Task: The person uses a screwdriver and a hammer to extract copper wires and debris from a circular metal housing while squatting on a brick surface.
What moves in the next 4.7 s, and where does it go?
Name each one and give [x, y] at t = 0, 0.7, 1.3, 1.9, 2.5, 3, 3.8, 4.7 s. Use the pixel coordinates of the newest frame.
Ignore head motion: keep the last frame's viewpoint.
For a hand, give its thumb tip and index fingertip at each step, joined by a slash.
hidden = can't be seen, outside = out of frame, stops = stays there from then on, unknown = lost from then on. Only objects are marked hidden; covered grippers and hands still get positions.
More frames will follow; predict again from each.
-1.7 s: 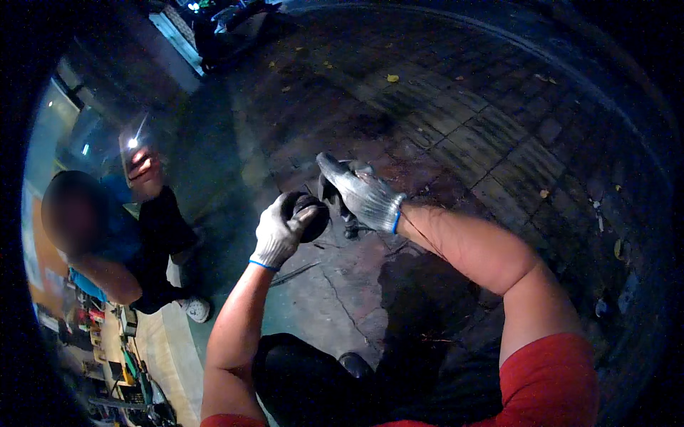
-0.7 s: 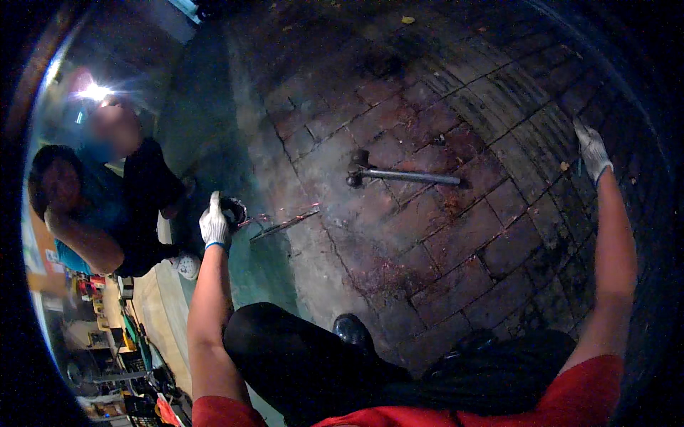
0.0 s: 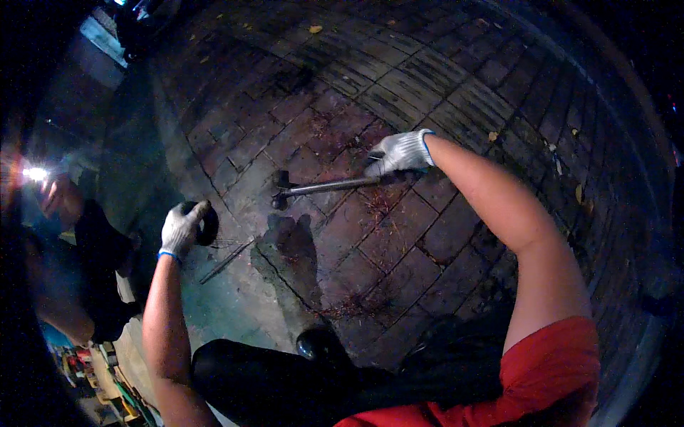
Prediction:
circular metal housing: [201, 223] [170, 230] [242, 233] [257, 233] [280, 245] [278, 250] [277, 258] [251, 262]
thin copper wire strands: [227, 244] [224, 235] [305, 230] [294, 262] [310, 261] [305, 257] [292, 243] [297, 253]
left hand: [205, 203]/[201, 211] [172, 207]/[168, 219] [216, 213]/[234, 216] [226, 226]/[247, 217] [259, 238]/[271, 225] [255, 243]/[267, 233] [255, 240]/[266, 242] [226, 250]/[239, 245]
right hand: [371, 177]/[376, 172] [459, 183]/[458, 173] [490, 138]/[492, 128] [286, 202]/[296, 200] [286, 247]/[315, 228] [276, 242]/[283, 235] [305, 201]/[311, 212] [402, 187]/[414, 186]

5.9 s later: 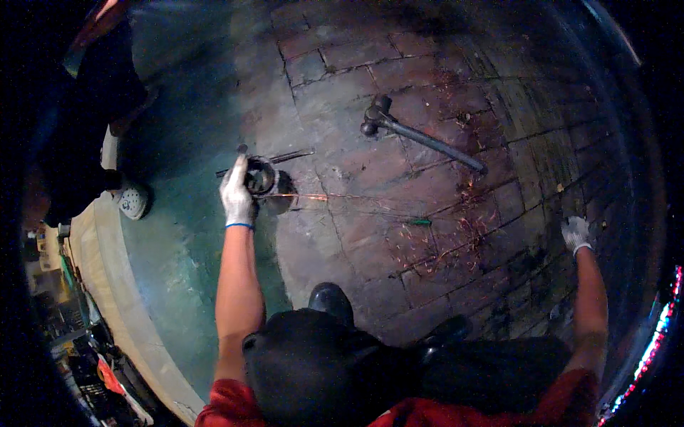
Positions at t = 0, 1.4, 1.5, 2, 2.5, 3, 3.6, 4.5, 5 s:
circular metal housing: [259, 177] [283, 172] [289, 170] [300, 168] [301, 171] [320, 174] [285, 167] [242, 171] [239, 165]
thin copper wire strands: [321, 197] [335, 203] [343, 208] [333, 214] [332, 215] [327, 202] [354, 171] [326, 171] [302, 190]
left hand: [234, 161]/[242, 163] [229, 154]/[267, 146] [235, 147]/[280, 139] [252, 143]/[295, 138] [258, 142]/[302, 139] [292, 142]/[315, 144] [260, 145]/[276, 146] [221, 150]/[234, 154] [212, 148]/[223, 151]
right hand: [564, 219]/[569, 220] [496, 152]/[505, 150] [383, 188]/[405, 170] [307, 176]/[322, 173] [310, 180]/[318, 173] [303, 109]/[293, 118] [487, 108]/[483, 130] [628, 128]/[619, 121] [600, 244]/[600, 245]

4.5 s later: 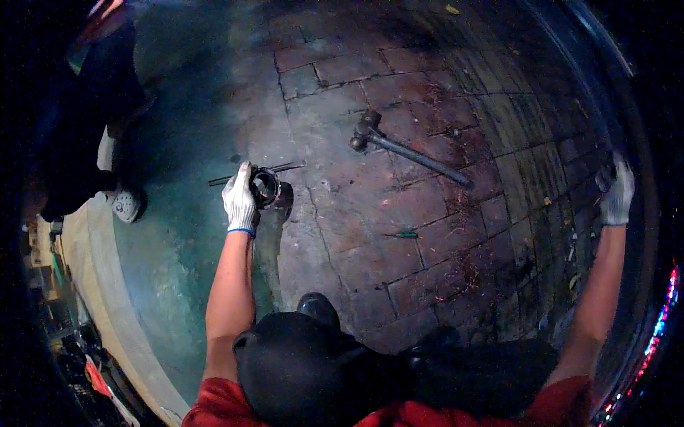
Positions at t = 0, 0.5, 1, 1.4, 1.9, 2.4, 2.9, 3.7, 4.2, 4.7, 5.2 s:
circular metal housing: [263, 187] [260, 180] [276, 181] [301, 186] [321, 193] [311, 186] [264, 185] [262, 173] [284, 178] [275, 176] [308, 179]
thin copper wire strands: [358, 194] [321, 210] [315, 208] [327, 237] [342, 234] [315, 202] [348, 193] [310, 186] [325, 204] [314, 198] [320, 196]
left hand: [244, 164]/[255, 169] [233, 161]/[244, 165] [249, 158]/[270, 156] [268, 160]/[295, 157] [294, 165]/[316, 165] [290, 165]/[299, 172] [242, 163]/[254, 163] [239, 152]/[253, 151] [255, 157]/[274, 154] [240, 158]/[261, 154] [273, 155]/[301, 151]
right hand: [619, 157]/[612, 151] [592, 259]/[592, 261] [587, 257]/[594, 256] [371, 195]/[398, 196] [339, 174]/[341, 175] [292, 239]/[296, 238] [538, 163]/[534, 172] [585, 202]/[579, 202] [594, 194]/[594, 200] [550, 154]/[553, 153] [324, 184]/[335, 180]

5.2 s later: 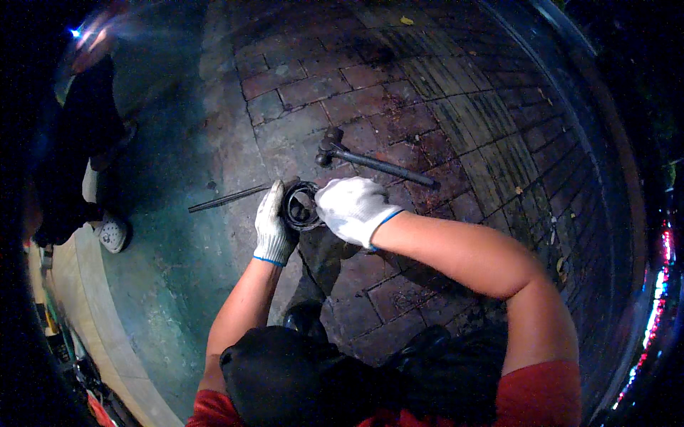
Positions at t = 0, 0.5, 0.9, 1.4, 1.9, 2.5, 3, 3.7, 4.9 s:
circular metal housing: [302, 205] [317, 212] [262, 203] [298, 211] [282, 202] [305, 207] [274, 206] [276, 204] [319, 208]
thin copper wire strands: [317, 219] [335, 216] [298, 230] [329, 239] [375, 208] [347, 224] [377, 219] [333, 201] [334, 209]
left hand: [270, 184]/[293, 179] [286, 182]/[306, 177] [247, 186]/[255, 185] [289, 188]/[294, 191] [262, 180]/[275, 184] [277, 184]/[288, 187] [251, 188]/[267, 185] [252, 189]/[265, 185] [296, 193]/[307, 185]
right hand: [322, 207]/[331, 203] [319, 202]/[308, 191] [348, 276]/[353, 269] [386, 218]/[390, 226] [431, 190]/[431, 207] [411, 224]/[417, 234] [449, 197]/[448, 206] [463, 170]/[458, 178] [337, 240]/[348, 224]

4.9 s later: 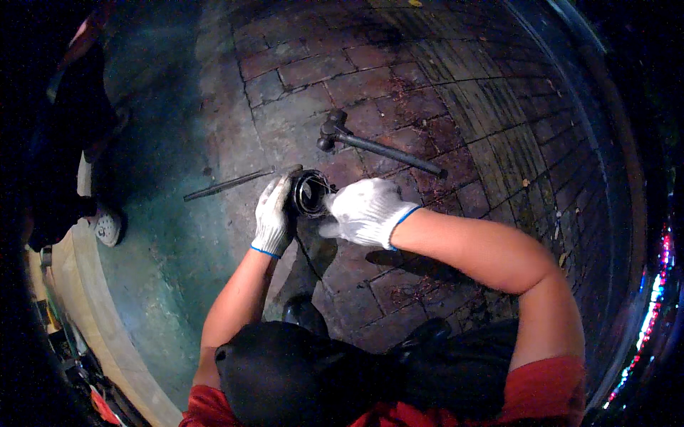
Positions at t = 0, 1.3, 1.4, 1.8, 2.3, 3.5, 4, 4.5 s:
circular metal housing: [311, 194] [304, 184] [306, 189] [292, 190] [279, 189] [297, 192] stops
thin copper wire strands: [327, 194] [311, 215] [316, 219] [329, 225] [336, 213] [327, 238] [346, 254] [348, 263]
left hand: [284, 178]/[297, 168] [280, 158]/[294, 162] [287, 163]/[298, 167] [266, 171]/[285, 168] [246, 174]/[263, 168] [266, 169]/[292, 163] [272, 169]/[299, 166] [273, 168]/[305, 168]
right hand: [329, 230]/[343, 212] [314, 259]/[314, 257] [317, 264]/[317, 261] [357, 253]/[360, 245] [398, 213]/[401, 214] [313, 192]/[323, 185] [319, 200]/[327, 192] [304, 193]/[300, 205]

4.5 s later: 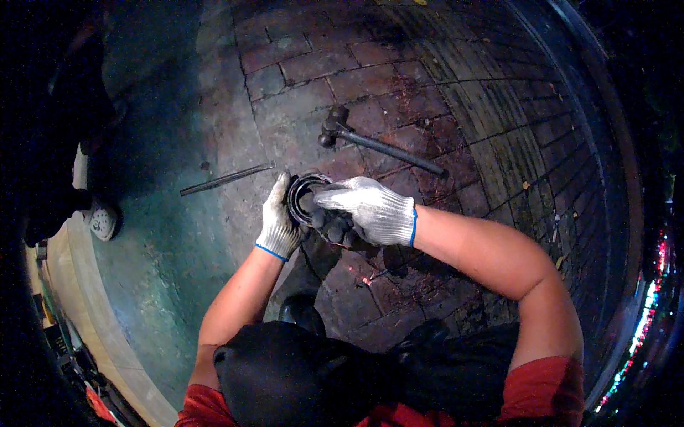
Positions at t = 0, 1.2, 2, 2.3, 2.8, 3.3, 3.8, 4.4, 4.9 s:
circular metal housing: [310, 200] [322, 206] [310, 206] [311, 205] [308, 202] [308, 206] [313, 212] [317, 221] [329, 212]
thin copper wire strands: [358, 272] [329, 270] [314, 244] [318, 244] [323, 236] [323, 243] [327, 274] [323, 263] [351, 267]
left hand: [282, 172]/[314, 173] [297, 184]/[317, 177] [285, 195]/[303, 180] [286, 200]/[306, 177] [283, 197]/[298, 179] [281, 200]/[298, 184] [288, 202]/[311, 189] [292, 208]/[321, 193] [309, 206]/[324, 187]
right hand: [320, 202]/[315, 213] [317, 247]/[315, 256] [326, 284]/[324, 269] [329, 284]/[331, 268] [336, 271]/[337, 256] [333, 277]/[335, 263] [330, 256]/[328, 247] [331, 234]/[330, 243] [338, 244]/[337, 247]

